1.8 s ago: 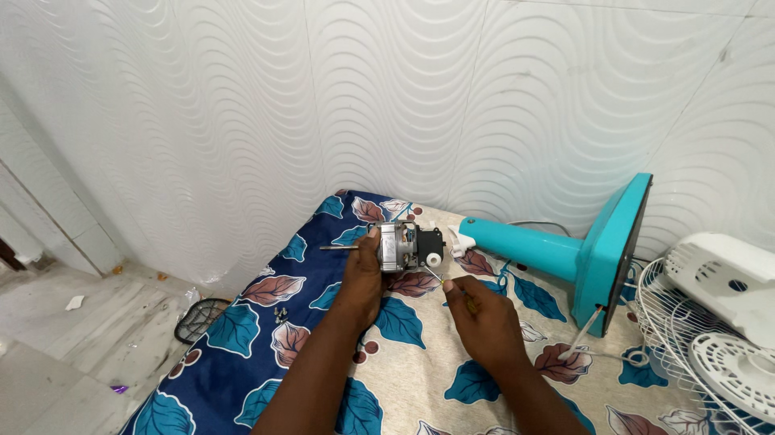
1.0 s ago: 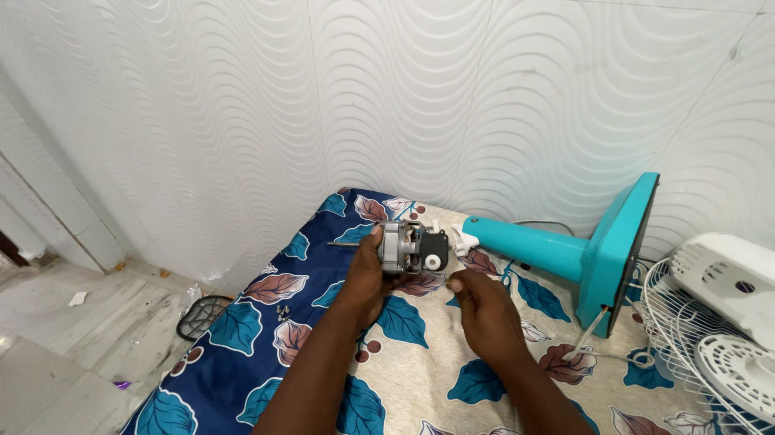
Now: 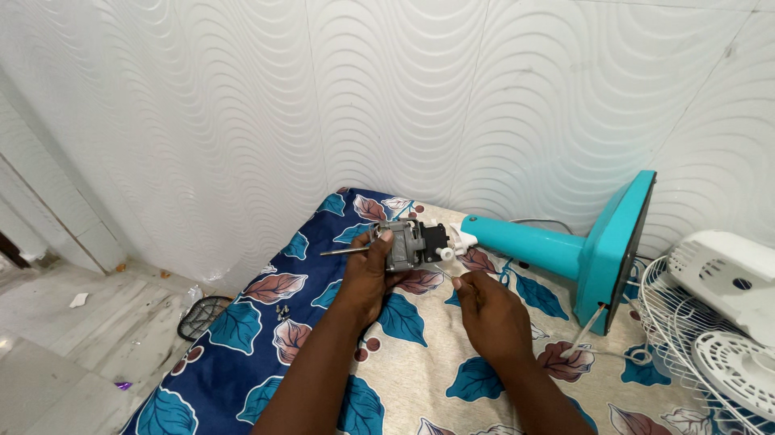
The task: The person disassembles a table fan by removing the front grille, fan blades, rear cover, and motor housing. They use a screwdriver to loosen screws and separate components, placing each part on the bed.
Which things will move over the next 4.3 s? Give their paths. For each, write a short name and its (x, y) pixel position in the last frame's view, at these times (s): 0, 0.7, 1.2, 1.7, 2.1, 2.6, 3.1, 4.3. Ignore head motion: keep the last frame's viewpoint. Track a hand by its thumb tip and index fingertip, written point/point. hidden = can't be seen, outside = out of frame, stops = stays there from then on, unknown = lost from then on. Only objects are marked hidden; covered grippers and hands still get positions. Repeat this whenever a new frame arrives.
yellow-handled screwdriver: (453, 278) (467, 290) (464, 292) (464, 291) (463, 295) (466, 291) (459, 294) (451, 297)
white oscillation knob with black gearbox cover: (442, 250) (428, 245) (423, 241) (420, 241) (426, 244) (437, 250) (442, 264) (443, 268)
left hand: (386, 231)/(382, 232) (370, 225)/(404, 230) (365, 225)/(403, 231) (364, 225)/(403, 232) (369, 225)/(407, 236) (377, 225)/(405, 229) (403, 240)/(386, 228) (407, 241)/(391, 230)
right hand: (455, 281)/(462, 286) (451, 279)/(456, 280) (448, 283)/(452, 281) (448, 283)/(450, 281) (444, 284)/(447, 283) (448, 280)/(453, 280) (451, 291)/(457, 283) (446, 298)/(444, 284)

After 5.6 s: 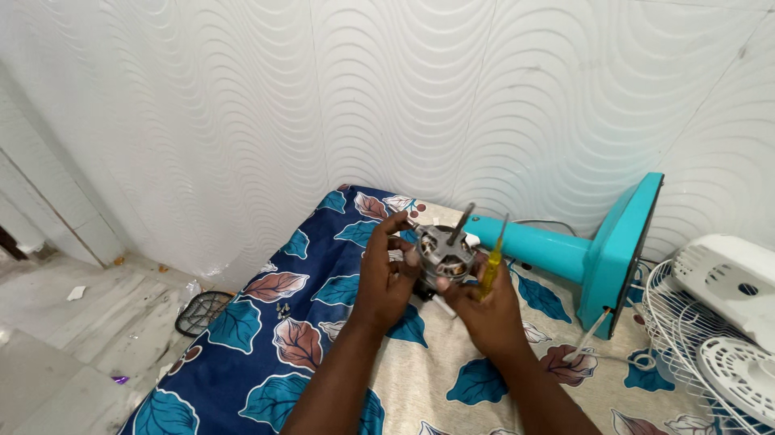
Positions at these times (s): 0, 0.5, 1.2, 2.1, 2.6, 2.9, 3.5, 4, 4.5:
grey metal fan motor: (443, 255) (466, 250) (464, 248) (460, 241) stops
yellow-handled screwdriver: (493, 262) (519, 261) (513, 263) (496, 261) (483, 254) (466, 271) (474, 284) (475, 285) (481, 291)
white oscillation knob with black gearbox cover: (442, 303) (449, 295) (444, 293) (446, 285) (448, 278) (449, 281) stops
left hand: (421, 254)/(407, 217) (447, 295)/(432, 257) (441, 283)/(437, 265) (439, 276)/(433, 256) (436, 272)/(432, 252) (436, 270)/(434, 252) (441, 274)/(440, 253) stops
right hand: (440, 280)/(464, 252) (490, 260)/(483, 254) (487, 258)/(471, 259) (478, 260)/(469, 273) (485, 263)/(474, 285) (466, 278)/(469, 296) (485, 288)/(478, 306) stops

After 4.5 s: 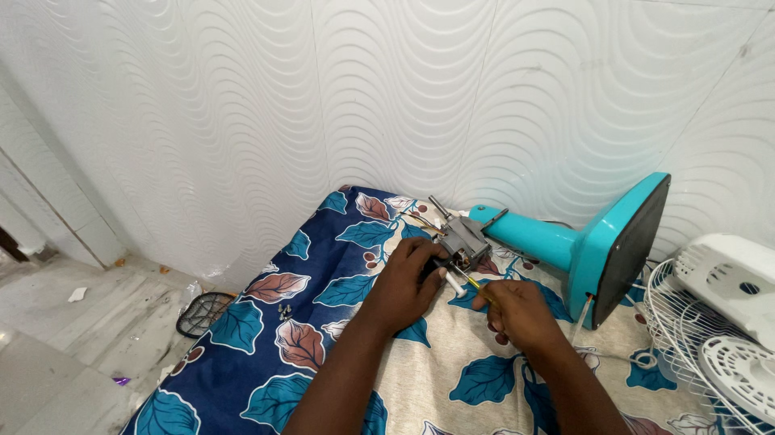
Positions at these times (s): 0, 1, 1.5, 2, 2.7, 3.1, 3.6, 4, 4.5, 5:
right hand: (488, 285)/(479, 309) (486, 279)/(479, 288) (477, 296)/(478, 285) (473, 291)/(482, 284) (475, 283)/(477, 279) (475, 288)/(474, 281) (475, 294)/(477, 278) (473, 290)/(476, 279) (471, 287)/(479, 278) (461, 274)/(463, 269)

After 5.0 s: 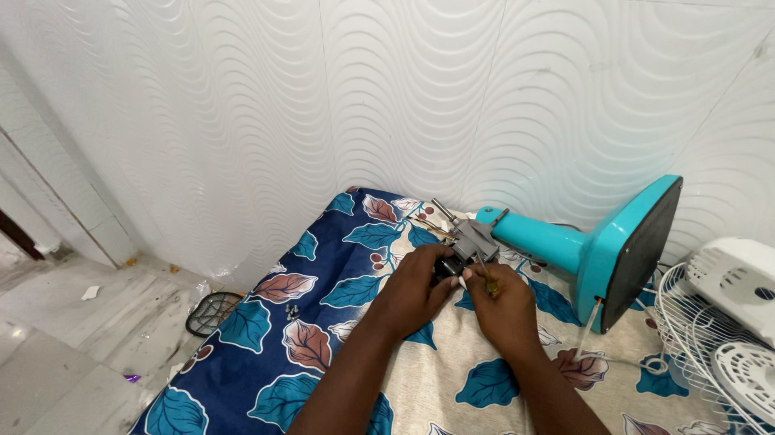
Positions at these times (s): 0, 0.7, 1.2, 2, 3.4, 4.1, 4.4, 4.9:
yellow-handled screwdriver: (489, 282) (497, 272) (498, 274) (494, 280) (501, 285) (480, 301) (464, 313) (433, 324)
small metal screw: hidden hidden hidden hidden hidden (446, 284) (429, 293) hidden
left hand: (457, 283)/(448, 252) (457, 282)/(446, 251) (457, 284)/(449, 252) (455, 279)/(447, 251) (454, 285)/(442, 249) (437, 281)/(437, 280) (423, 290)/(431, 288) (380, 322)/(372, 323)
right hand: (467, 274)/(469, 270) (464, 272)/(464, 270) (466, 272)/(467, 268) (471, 273)/(474, 271) (480, 272)/(487, 272) (448, 288)/(456, 279) (433, 302)/(435, 288) (403, 326)/(395, 304)

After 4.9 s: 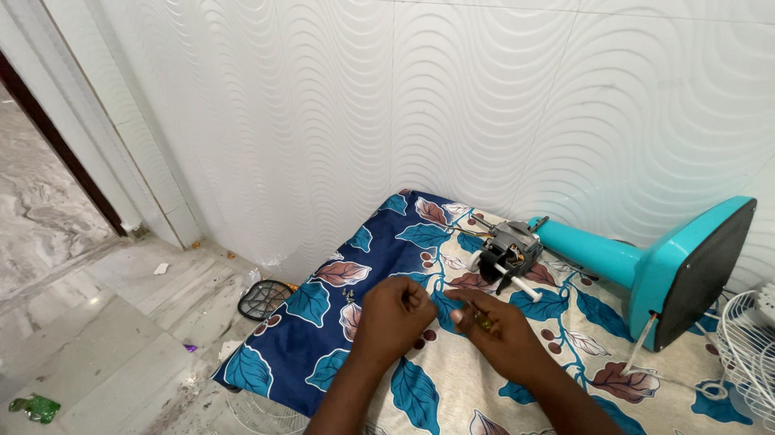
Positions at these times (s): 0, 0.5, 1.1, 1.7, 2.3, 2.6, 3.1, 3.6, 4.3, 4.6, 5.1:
yellow-handled screwdriver: (481, 318) (477, 306) (465, 295) (474, 297) (480, 299) (481, 299) (488, 295) (489, 293) (539, 272) (534, 273) (533, 274)
left hand: (432, 309)/(424, 311) (385, 297)/(378, 290) (351, 297)/(344, 291) (346, 305)/(342, 298) (387, 278)/(383, 274) (468, 280)/(466, 264) (481, 263)/(484, 249) (482, 258)/(481, 249) (487, 268)/(482, 252) (490, 271)/(482, 249) (491, 274)/(482, 248)
right hand: (453, 316)/(445, 297) (454, 303)/(447, 307) (443, 299)/(442, 310) (450, 299)/(446, 305) (453, 300)/(453, 307) (460, 302)/(457, 307) (471, 293)/(466, 303) (472, 286)/(473, 299) (502, 276)/(518, 259) stops

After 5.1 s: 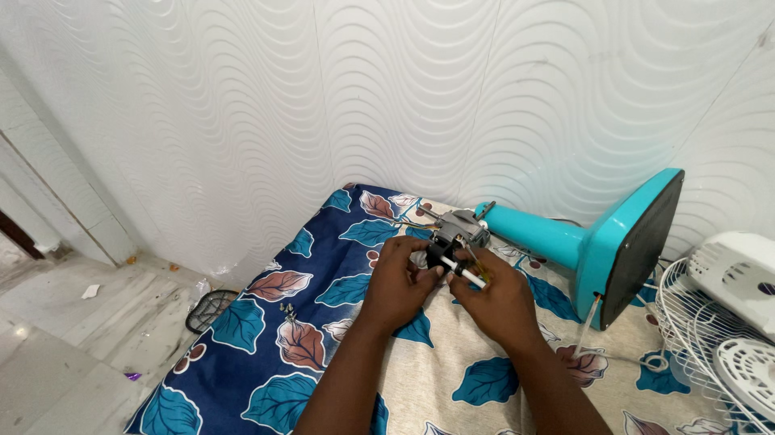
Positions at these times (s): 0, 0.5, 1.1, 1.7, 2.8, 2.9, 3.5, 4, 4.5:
yellow-handled screwdriver: (481, 269) (488, 270) (493, 277) (507, 277) (523, 334) (526, 340) (486, 340) (486, 340) hidden
white oscillation knob with black gearbox cover: (460, 269) (464, 270) (456, 266) (467, 271) (488, 303) (488, 299) (492, 301) (502, 302) (557, 338)
left hand: (438, 273)/(428, 245) (435, 267)/(422, 241) (427, 262)/(433, 253) (436, 270)/(436, 260) (459, 293)/(456, 285) (454, 294)/(457, 283) (453, 296)/(456, 286) (476, 289)/(473, 290) (533, 318)/(524, 324)
right hand: (450, 280)/(460, 254) (457, 282)/(463, 259) (453, 281)/(459, 263) (475, 276)/(475, 270) (513, 308)/(507, 296) (516, 309)/(520, 296) (516, 316)/(518, 295) (530, 315)/(525, 299) (595, 355)/(590, 340)

